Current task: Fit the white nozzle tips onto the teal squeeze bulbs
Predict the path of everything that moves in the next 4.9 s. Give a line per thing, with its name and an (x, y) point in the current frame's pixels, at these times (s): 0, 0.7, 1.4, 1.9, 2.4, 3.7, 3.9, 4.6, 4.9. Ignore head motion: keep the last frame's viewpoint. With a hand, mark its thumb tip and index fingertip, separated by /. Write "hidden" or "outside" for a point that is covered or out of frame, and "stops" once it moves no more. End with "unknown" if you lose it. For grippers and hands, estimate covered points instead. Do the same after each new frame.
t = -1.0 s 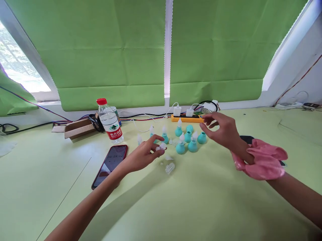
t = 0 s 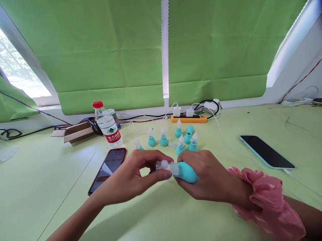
teal squeeze bulb: (187, 172) (189, 177) (170, 186) (153, 161) (150, 174) (152, 181) (154, 185) (152, 181) (152, 181)
clear plastic connector tube: (167, 167) (167, 174) (150, 169) (145, 149) (145, 164) (159, 173) (161, 177) (158, 172) (158, 173)
white nozzle tip: (167, 162) (167, 162) (167, 162) (167, 162) hidden (161, 169) (163, 173) (161, 169) (159, 170)
left hand: (171, 172)/(174, 167) (174, 178)/(176, 175) (165, 181)/(163, 170) (155, 150)/(146, 155) (150, 164)/(152, 169) (160, 177)/(161, 174) (162, 181)/(162, 176) (159, 176)/(158, 172) (159, 177)/(159, 172)
right hand: (178, 171)/(180, 170) (184, 177)/(183, 177) (188, 224)/(171, 177) (189, 187)/(179, 183) (165, 162)/(161, 159) (162, 175)/(163, 171) (165, 180)/(168, 176) (155, 165)/(164, 170) (154, 168)/(163, 171)

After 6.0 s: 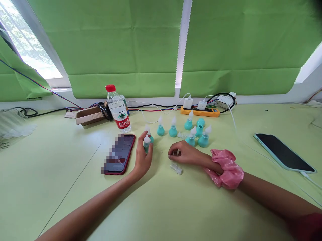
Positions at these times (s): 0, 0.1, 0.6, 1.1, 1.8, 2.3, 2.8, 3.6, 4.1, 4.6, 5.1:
clear plastic connector tube: (177, 169) (177, 169) (177, 169) (177, 169) (177, 169) (177, 169) (180, 165) (157, 185) (179, 170) (178, 164) (179, 168)
left hand: (152, 143)/(149, 133) (151, 143)/(145, 130) (160, 153)/(169, 146) (165, 157)/(170, 157) (163, 158)/(168, 155) (167, 159)/(170, 157) (165, 158)/(169, 158) (168, 159)/(167, 160) (167, 156)/(167, 156) (175, 167)/(177, 164) (174, 168)/(179, 164)
right hand: (171, 156)/(169, 158) (172, 157)/(171, 159) (181, 160)/(180, 158) (181, 158)/(178, 158) (181, 159)/(177, 159) (183, 163)/(179, 158) (182, 168)/(178, 163) (169, 200)/(157, 184) (179, 173)/(175, 168) (179, 158)/(181, 163) (177, 159)/(181, 165)

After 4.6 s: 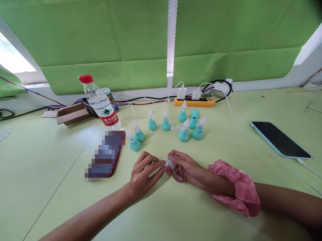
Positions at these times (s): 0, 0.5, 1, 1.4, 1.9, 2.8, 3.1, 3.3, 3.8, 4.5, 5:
teal squeeze bulb: (193, 123) (193, 123) (193, 123) (193, 123) (193, 123) (193, 123) (193, 123) (193, 123) (194, 122) (182, 146) (170, 169)
clear plastic connector tube: (169, 163) (170, 167) (172, 166) (169, 166) (163, 166) (160, 163) (162, 164) (162, 166) (162, 162) (156, 155) (157, 157)
left hand: (165, 168)/(166, 165) (164, 169)/(169, 164) (161, 166)/(168, 162) (160, 169)/(168, 159) (167, 173)/(167, 166) (166, 169)/(166, 162) (164, 170)/(168, 161) (166, 169)/(167, 164) (163, 168)/(166, 159) (160, 159)/(159, 151) (157, 163)/(158, 152)
right hand: (169, 157)/(172, 161) (167, 158)/(172, 164) (168, 156)/(171, 164) (168, 157)/(173, 163) (168, 161)/(171, 164) (177, 159)/(179, 158) (215, 97)/(213, 92) (206, 116)/(195, 110) (201, 124)/(191, 118) unknown

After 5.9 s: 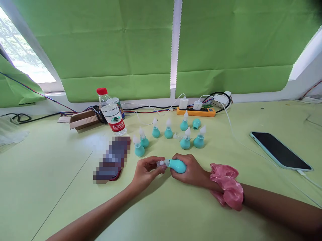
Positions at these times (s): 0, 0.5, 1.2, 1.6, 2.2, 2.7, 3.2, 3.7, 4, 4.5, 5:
teal squeeze bulb: (178, 166) (180, 169) (180, 171) (197, 168) (194, 164) (192, 163) (193, 165) (193, 169) (184, 163) (158, 149) hidden
clear plastic connector tube: (163, 163) (164, 168) (164, 162) (182, 158) (178, 159) (177, 158) (178, 159) (178, 162) (175, 157) (156, 141) hidden
white nozzle tip: (175, 136) (175, 136) (175, 136) (175, 141) (174, 152) (172, 155) (172, 154) (172, 157) (169, 151) (155, 137) hidden
left hand: (167, 167)/(165, 162) (170, 174)/(168, 168) (167, 148)/(175, 147) (174, 138)/(177, 134) (174, 151)/(169, 154) (171, 153)/(172, 151) (175, 155)/(174, 155) (179, 161)/(178, 156) (174, 153)/(172, 149) (159, 141)/(160, 134) (164, 140)/(168, 131)
right hand: (173, 169)/(173, 167) (177, 173)/(177, 170) (171, 164)/(170, 175) (189, 162)/(190, 170) (184, 164)/(182, 164) (182, 163)/(181, 164) (182, 164)/(182, 166) (183, 168)/(183, 172) (181, 168)/(176, 159) (179, 176)/(172, 172) (179, 170)/(177, 173)

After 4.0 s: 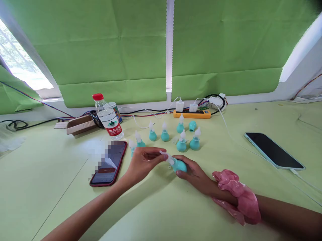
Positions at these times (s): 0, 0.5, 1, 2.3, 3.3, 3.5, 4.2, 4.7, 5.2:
teal squeeze bulb: (180, 166) (153, 152) hidden (153, 150) stops
clear plastic connector tube: (171, 160) (152, 145) hidden (152, 145) stops
white nozzle tip: (164, 155) (151, 141) hidden (151, 140) stops
clear plastic connector tube: (176, 140) (176, 140) (176, 140) hidden (171, 169) stops
left hand: (168, 156)/(167, 153) (155, 145)/(156, 137) (159, 144)/(162, 135) (171, 156)/(173, 152) (172, 174)/(174, 169) stops
right hand: (176, 171)/(172, 162) (175, 179)/(168, 175) (175, 173)/(173, 177) (181, 170)/(178, 171) (177, 170)/(173, 167) (176, 170)/(171, 167) (177, 168)/(176, 170) stops

